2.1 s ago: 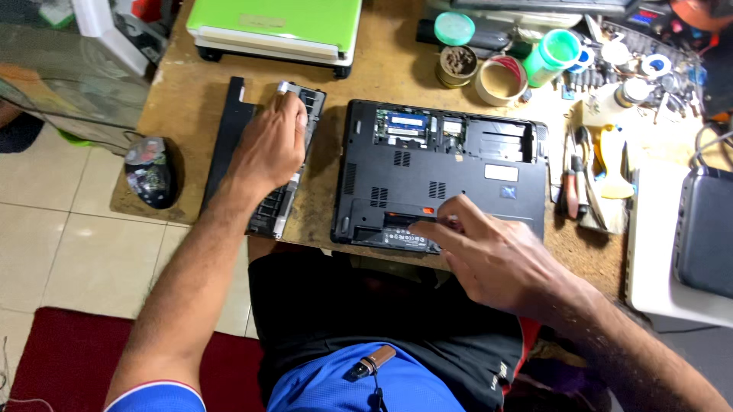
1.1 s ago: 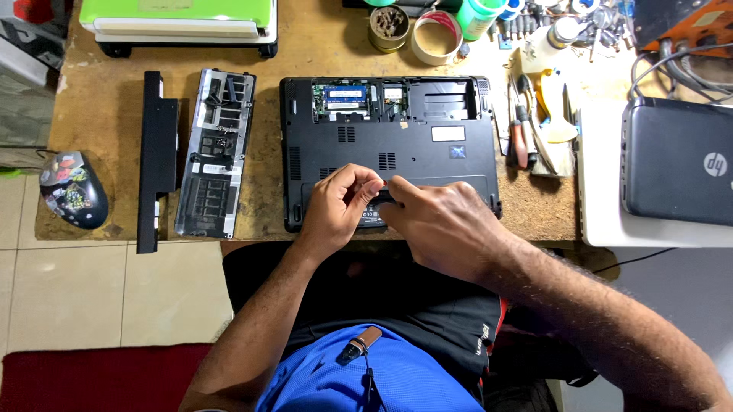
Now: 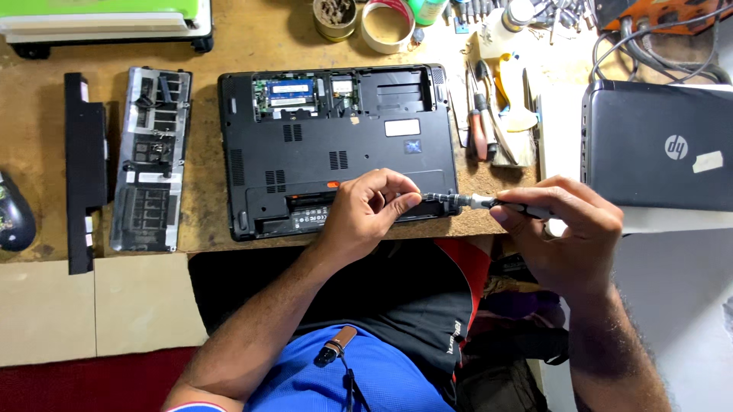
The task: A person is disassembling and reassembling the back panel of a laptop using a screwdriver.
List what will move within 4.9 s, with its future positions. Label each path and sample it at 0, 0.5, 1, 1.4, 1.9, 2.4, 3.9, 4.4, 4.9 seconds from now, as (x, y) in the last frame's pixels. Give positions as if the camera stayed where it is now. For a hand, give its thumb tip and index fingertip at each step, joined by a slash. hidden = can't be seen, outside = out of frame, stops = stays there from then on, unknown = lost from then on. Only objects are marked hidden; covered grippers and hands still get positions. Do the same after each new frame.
precision screwdriver with silver collar: (493, 203) (486, 212) (454, 209) (452, 206) (459, 204) (462, 208) (422, 147) (404, 139) (409, 143)
left hand: (420, 199)/(417, 198) (434, 233)/(438, 212) (429, 237)/(433, 216) (426, 232)/(436, 220) (430, 229)/(435, 214) (373, 190)/(380, 175) (323, 172)/(332, 166) (145, 128)/(151, 123) (153, 155)/(156, 159)
right hand: (492, 204)/(502, 199) (490, 211)/(490, 210) (468, 214)/(461, 211) (467, 211)/(438, 189) (462, 210)/(457, 196) (463, 205)/(467, 198) (433, 152)/(435, 142) (411, 135)/(414, 129) (415, 141)/(419, 133)

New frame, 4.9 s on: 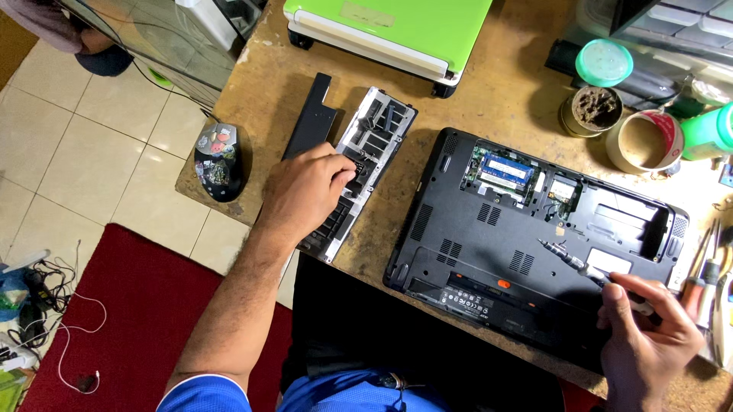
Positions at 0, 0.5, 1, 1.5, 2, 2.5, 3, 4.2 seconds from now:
precision screwdriver with silver collar: (600, 277) (591, 279) (591, 278) (610, 288) (635, 315) (644, 315) (602, 290) (591, 287)
left hand: (350, 172)/(349, 174) (354, 180)/(352, 183) (352, 182)/(353, 187) (509, 277)/(510, 249) (559, 281)/(565, 260) (552, 282)/(568, 269) (548, 282)/(578, 247) (598, 314)/(591, 266)
right hand: (611, 281)/(618, 273) (603, 284)/(606, 281) (605, 286)/(608, 280) (627, 303)/(629, 292) (634, 319)/(652, 313) (646, 323)/(653, 317) (613, 283)/(603, 289) (607, 288)/(612, 276)

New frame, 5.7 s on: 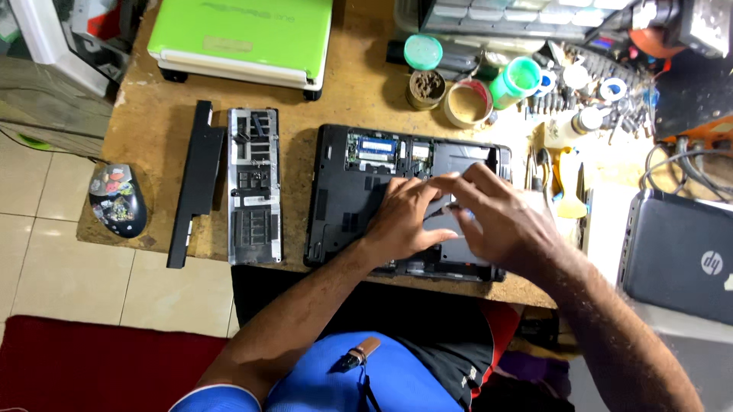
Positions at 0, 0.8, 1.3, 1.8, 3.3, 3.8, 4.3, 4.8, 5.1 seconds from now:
precision screwdriver with silver collar: (454, 206) (444, 212) (449, 209) (440, 209) (356, 105) (356, 99) (325, 101) (322, 113) (329, 97)
left hand: (452, 236)/(455, 182) (442, 237)/(449, 179) (430, 229)/(440, 185) (255, 167)/(257, 162) (314, 123)/(315, 118) (328, 129)/(323, 124) (323, 139)/(325, 131) (304, 139)/(306, 132) (229, 146)/(233, 143)
right hand: (452, 209)/(440, 193) (447, 206)/(444, 190) (443, 217)/(426, 179) (451, 212)/(433, 182) (354, 103)/(353, 94) (358, 106)/(353, 96) (320, 116)/(319, 99) (318, 103)/(315, 91) (323, 111)/(309, 83)

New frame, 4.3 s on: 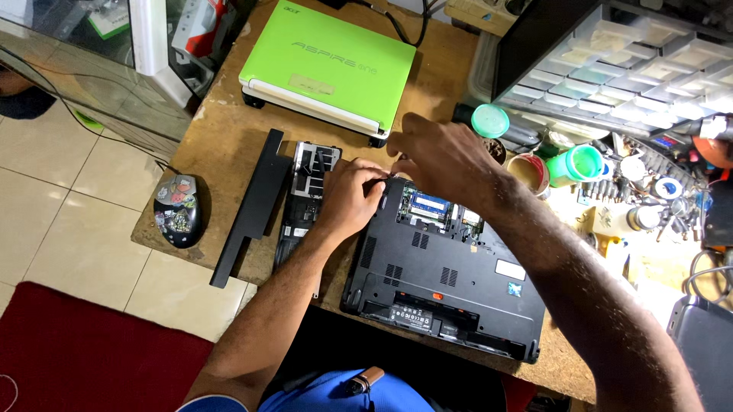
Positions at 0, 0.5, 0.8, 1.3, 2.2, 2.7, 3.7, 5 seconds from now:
precision screwdriver with silver collar: (401, 159) (396, 169) (407, 157) (405, 157) (398, 164) (399, 170) hidden (595, 305)
left hand: (382, 185)/(385, 179) (367, 185)/(370, 179) (297, 180)/(300, 177) (320, 195)/(317, 196) (320, 196)/(312, 202) (325, 198)/(313, 200) (391, 232)/(387, 232) (530, 285)/(528, 282)
right hand: (394, 172)/(396, 156) (395, 160)/(394, 148) (398, 168)/(390, 139) (405, 163)/(384, 134) (395, 167)/(376, 142) (399, 170)/(393, 149) (391, 166)/(386, 152) (594, 313)/(603, 302)

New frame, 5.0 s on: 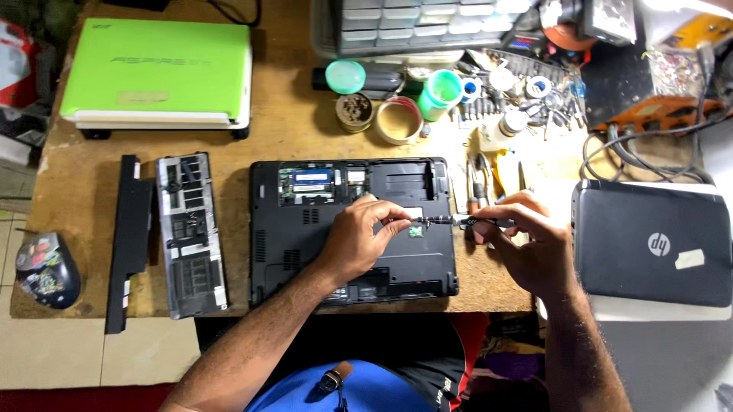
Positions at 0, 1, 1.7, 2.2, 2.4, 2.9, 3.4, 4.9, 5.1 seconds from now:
precision screwdriver with silver collar: (467, 221) (448, 159) (458, 153) (457, 153) (454, 152) (453, 153) (455, 149) (462, 155) (473, 157)
left hand: (409, 223)/(407, 220) (436, 173)/(438, 163) (343, 209)/(347, 202) (319, 215)/(321, 212) (319, 216)/(321, 212) (318, 219)/(319, 216) (315, 218)/(320, 216) (187, 205)/(186, 205) (293, 194)/(293, 199)
right hand: (469, 228)/(473, 216) (450, 150)/(442, 141) (461, 131)/(451, 127) (461, 136)/(456, 128) (456, 140)/(453, 132) (453, 140)/(446, 119) (453, 154)/(436, 106) (463, 152)/(470, 151) (479, 161)/(480, 152)

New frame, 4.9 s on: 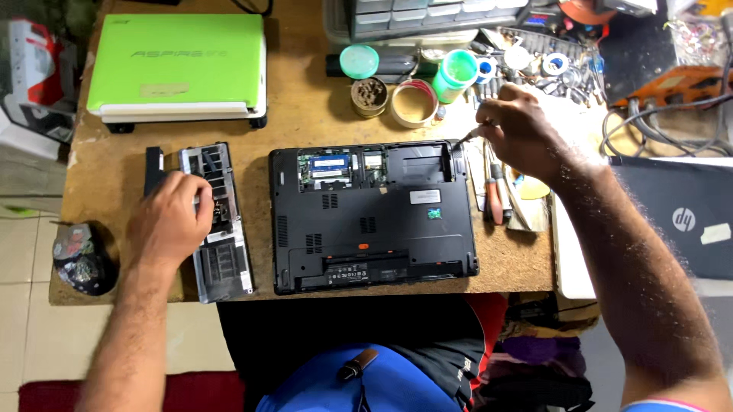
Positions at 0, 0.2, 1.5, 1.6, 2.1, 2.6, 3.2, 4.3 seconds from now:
precision screwdriver with silver collar: (475, 134) (487, 133) (477, 166) (469, 168) (476, 165) (470, 165) (479, 156) (471, 164)
left hand: (206, 192)/(205, 193) (308, 177)/(309, 182) (459, 186)/(457, 175) (456, 185)/(455, 171) (379, 192)/(380, 184) (344, 208)/(345, 209) stops
right hand: (476, 131)/(483, 129) (494, 137)/(494, 128) (484, 167)/(479, 164) (475, 167)/(469, 167) (479, 166)/(472, 153) (470, 159)/(476, 152) (476, 161)/(458, 128) (470, 156)/(466, 137)

